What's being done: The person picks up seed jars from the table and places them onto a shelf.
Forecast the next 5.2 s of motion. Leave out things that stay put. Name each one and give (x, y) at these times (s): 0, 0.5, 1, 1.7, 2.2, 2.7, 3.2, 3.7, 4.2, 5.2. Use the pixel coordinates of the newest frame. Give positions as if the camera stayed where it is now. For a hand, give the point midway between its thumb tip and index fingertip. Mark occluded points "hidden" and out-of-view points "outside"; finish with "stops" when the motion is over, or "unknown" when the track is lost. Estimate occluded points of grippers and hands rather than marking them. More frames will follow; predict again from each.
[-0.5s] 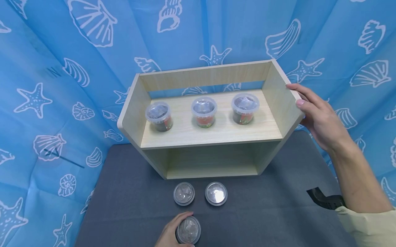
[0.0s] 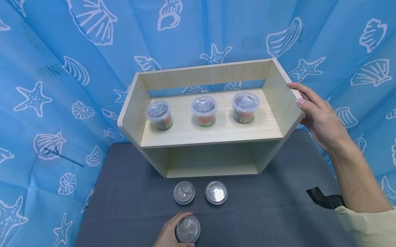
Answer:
clear lidded seed jar: (188, 228) (187, 227) (184, 218) (181, 186) (180, 168) (181, 162) stops
left hand: (197, 227) (196, 225) (193, 217) (186, 184) (185, 166) (185, 160) (186, 158) (185, 158) (184, 158) (181, 168)

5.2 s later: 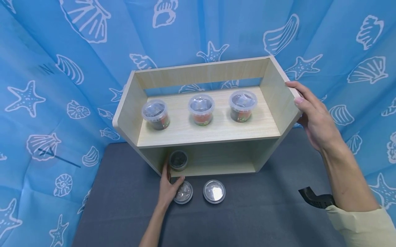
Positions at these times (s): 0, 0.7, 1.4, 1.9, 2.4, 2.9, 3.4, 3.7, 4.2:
clear lidded seed jar: (183, 193) (183, 193) (183, 191) (184, 185) (189, 174) (195, 167) (202, 162) (205, 161) (206, 159)
left hand: (179, 168) (184, 184) (189, 190) (190, 183) (194, 173) (200, 165) (208, 160) (210, 158) (210, 157)

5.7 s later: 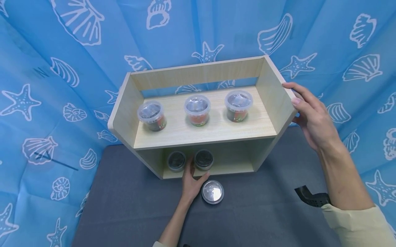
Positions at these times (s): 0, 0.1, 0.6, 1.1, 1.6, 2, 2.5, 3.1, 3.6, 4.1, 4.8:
clear lidded seed jar: (213, 192) (213, 192) (213, 192) (213, 192) (213, 192) (214, 191) (223, 187) (229, 178) (233, 169) (234, 165) (236, 161)
left hand: (203, 164) (202, 166) (206, 177) (215, 192) (218, 192) (219, 191) (228, 185) (235, 177) (238, 168) (240, 163) (242, 159)

